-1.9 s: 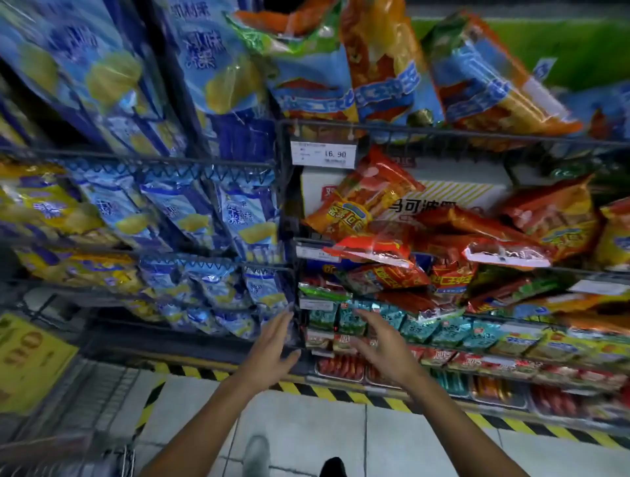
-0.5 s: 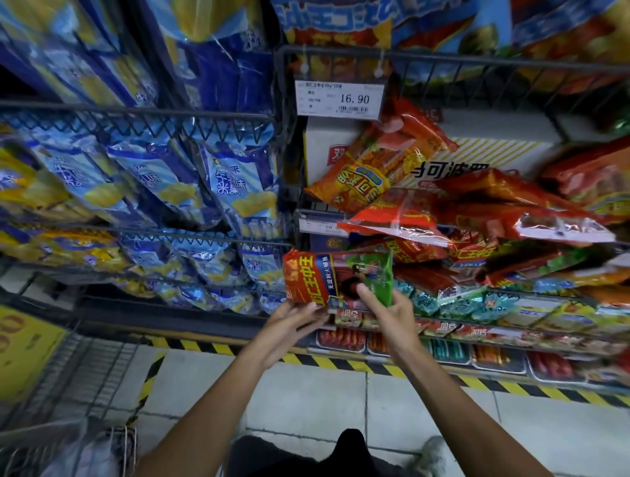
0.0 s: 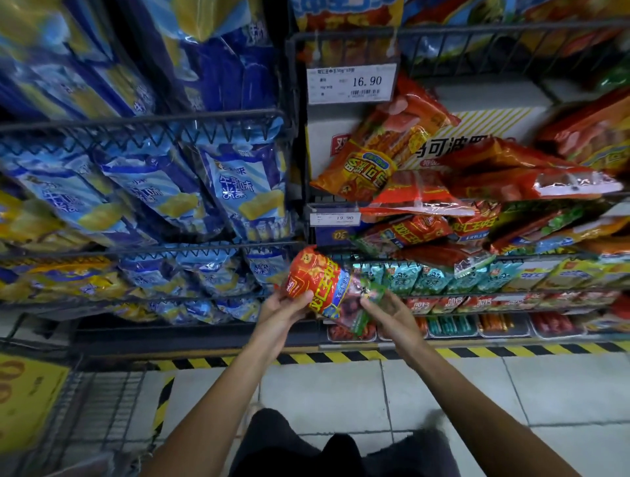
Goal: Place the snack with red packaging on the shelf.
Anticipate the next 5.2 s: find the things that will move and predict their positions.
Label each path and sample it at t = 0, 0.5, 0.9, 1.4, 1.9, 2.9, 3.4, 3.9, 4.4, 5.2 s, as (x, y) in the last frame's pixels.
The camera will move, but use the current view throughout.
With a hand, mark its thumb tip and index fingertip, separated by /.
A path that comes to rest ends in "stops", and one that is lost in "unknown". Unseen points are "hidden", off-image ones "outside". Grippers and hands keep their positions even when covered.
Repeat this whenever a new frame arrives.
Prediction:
red sausage snack pack: (333, 290) (365, 300) (367, 305) (369, 303) (363, 302) (358, 243) (343, 244) (342, 239) stops
left hand: (314, 295)/(306, 282) (349, 299)/(341, 281) (357, 287)/(351, 268) (341, 275)/(341, 273) (344, 276)/(349, 275) (338, 256)/(334, 239) (323, 262)/(319, 248) (320, 276)/(314, 255) (333, 274)/(315, 246) (340, 281)/(344, 243)
right hand: (360, 301)/(372, 286) (381, 270)/(378, 256) (386, 265)/(387, 260) (386, 268)/(388, 263) (366, 318)/(367, 290) (364, 251)/(374, 238) (351, 251)/(358, 241) (354, 245)/(355, 252) (353, 233)/(352, 243) (355, 268)/(356, 238)

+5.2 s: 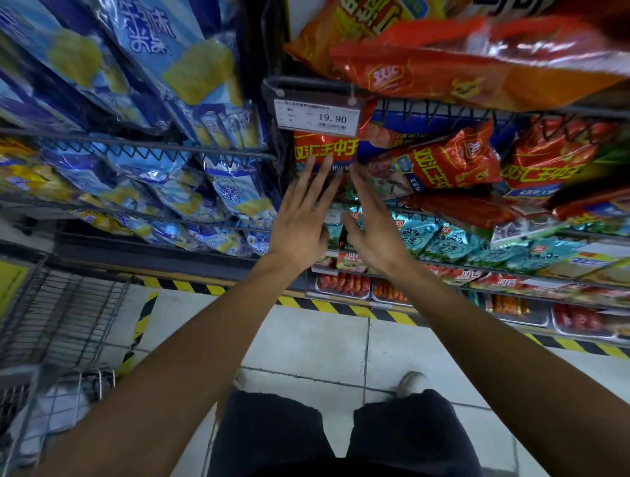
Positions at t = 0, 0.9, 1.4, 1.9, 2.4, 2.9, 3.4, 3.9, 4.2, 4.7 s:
red sausage snack pack: (433, 164) (456, 162) (457, 161) (450, 164) (447, 157) (406, 164) (400, 161) (410, 149) (407, 151) (405, 153)
left hand: (321, 223)/(334, 169) (410, 220)/(416, 163) (408, 199)/(407, 138) (414, 178)/(413, 140) (408, 178)/(399, 151) (365, 190)/(363, 179) (366, 182)/(369, 176) (369, 183)/(365, 159) (351, 204)/(347, 166) (345, 191)/(340, 150)
right hand: (344, 209)/(354, 165) (526, 194)/(517, 169) (473, 193)/(486, 172) (473, 176)/(486, 173) (443, 173)/(445, 169) (416, 174)/(418, 176) (418, 171)/(417, 166) (419, 159)/(421, 173) (417, 158)/(429, 181) (415, 156)/(429, 183)

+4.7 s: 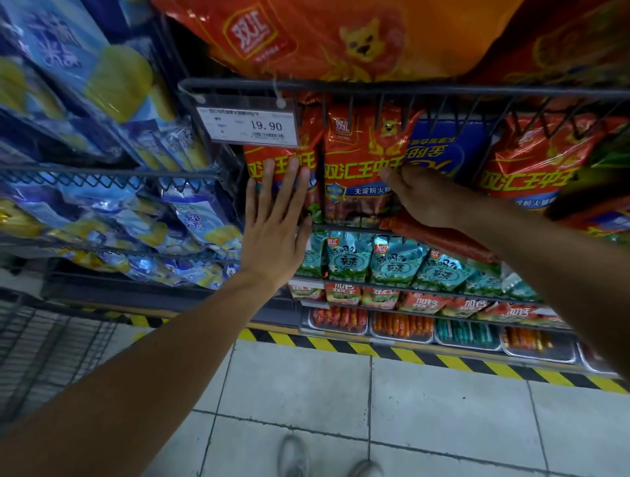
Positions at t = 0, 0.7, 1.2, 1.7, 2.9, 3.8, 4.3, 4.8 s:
red sausage snack pack: (364, 165) (378, 164) stops
red sausage snack pack: (443, 239) (500, 243) (512, 195) (566, 271) (431, 387) (441, 302) (458, 235) (489, 182)
left hand: (309, 213)/(298, 168) (456, 266)/(465, 214) (453, 228)/(448, 184) (548, 308)/(520, 241) (411, 421)/(409, 343) (430, 333)/(432, 303) (426, 270)/(413, 239) (429, 221)/(420, 183)
right hand: (382, 170)/(400, 199) (567, 234)/(534, 221) (528, 282)/(558, 210) (549, 362)/(551, 308) (449, 409)/(464, 321) (471, 343)/(467, 304) (476, 279)/(477, 250) (492, 221)/(497, 196)

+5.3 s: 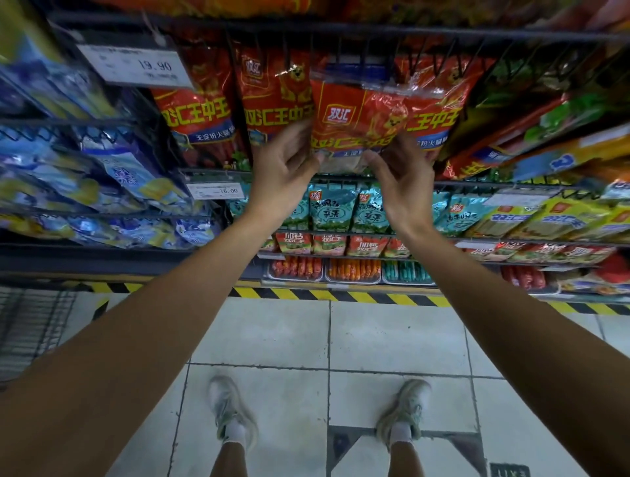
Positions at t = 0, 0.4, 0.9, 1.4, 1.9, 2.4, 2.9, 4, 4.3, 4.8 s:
red sausage snack pack: (356, 123) (358, 118) (346, 121) (344, 118) (348, 112) (354, 112) (356, 115) (353, 122) (353, 120) (349, 113)
left hand: (320, 156)/(313, 123) (323, 151)/(317, 121) (316, 152)/(309, 131) (340, 194)/(350, 144) (356, 181)/(363, 123) (352, 179)/(363, 125) (340, 170)/(324, 126) (285, 179)/(290, 136) (281, 179)/(283, 137) (324, 194)/(337, 145)
right hand: (371, 151)/(381, 131) (376, 146)/(387, 126) (367, 151)/(374, 132) (414, 164)/(436, 133) (419, 136)/(474, 103) (439, 140)/(491, 100) (350, 162)/(387, 125) (352, 156)/(390, 117) (363, 151)/(389, 122) (367, 136)/(372, 154)

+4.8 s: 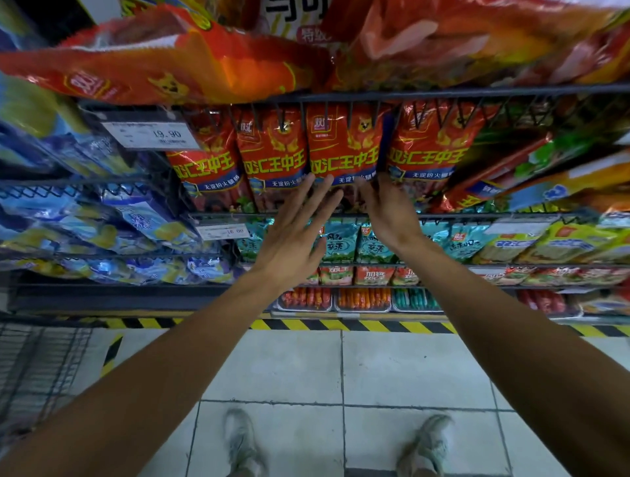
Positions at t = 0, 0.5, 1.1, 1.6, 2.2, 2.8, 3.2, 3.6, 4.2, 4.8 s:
red sausage snack pack: (430, 155) (428, 154) (423, 156) (424, 159) (418, 160) (421, 148) (433, 150) stops
red sausage snack pack: (512, 169) (512, 169) (512, 169) (512, 169) (512, 169) (512, 169) (512, 169) (518, 162) (531, 179) (558, 199)
left hand: (324, 232)/(334, 187) (346, 233)/(357, 191) (416, 202)/(382, 151) (399, 203)/(390, 158) (390, 203)/(385, 158) (395, 226)/(411, 170) (451, 228)/(458, 181) (515, 197)/(497, 159) (507, 199)/(489, 169) (556, 239)/(546, 236)
right hand: (361, 177)/(369, 192) (413, 178)/(417, 173) (448, 164)/(453, 154) (460, 159)/(464, 158) (450, 155)/(452, 157) (415, 207)/(430, 170) (492, 237)/(501, 205) (512, 237)/(523, 199) (485, 258)/(473, 238) (523, 255)/(487, 248)

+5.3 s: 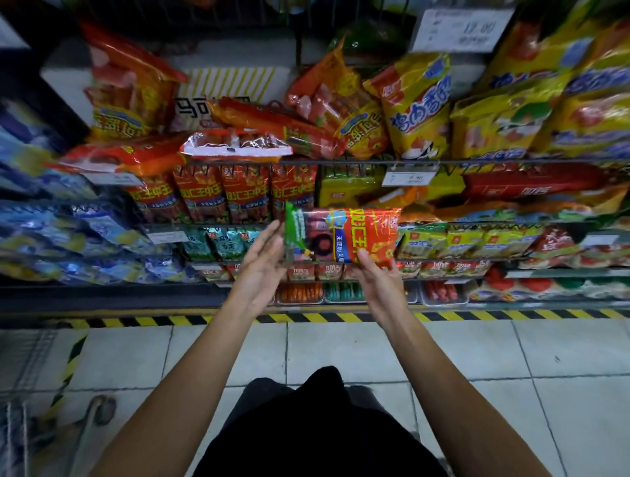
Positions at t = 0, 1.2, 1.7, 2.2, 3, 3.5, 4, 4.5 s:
red sausage snack pack: (343, 236) (332, 205) (334, 194) (333, 196) (330, 191) stops
left hand: (284, 242)/(282, 228) (316, 235)/(310, 216) (320, 217)/(315, 199) (319, 214)/(318, 201) (316, 228)/(315, 195) (317, 229)/(320, 198) (292, 239)/(297, 211) (300, 236)/(301, 203)
right hand: (358, 253)/(365, 246) (337, 226)/(346, 207) (346, 201)/(356, 186) (345, 204)/(354, 189) (348, 196)/(354, 188) (327, 221)/(336, 195) (321, 229)/(336, 194) (324, 233)/(334, 198)

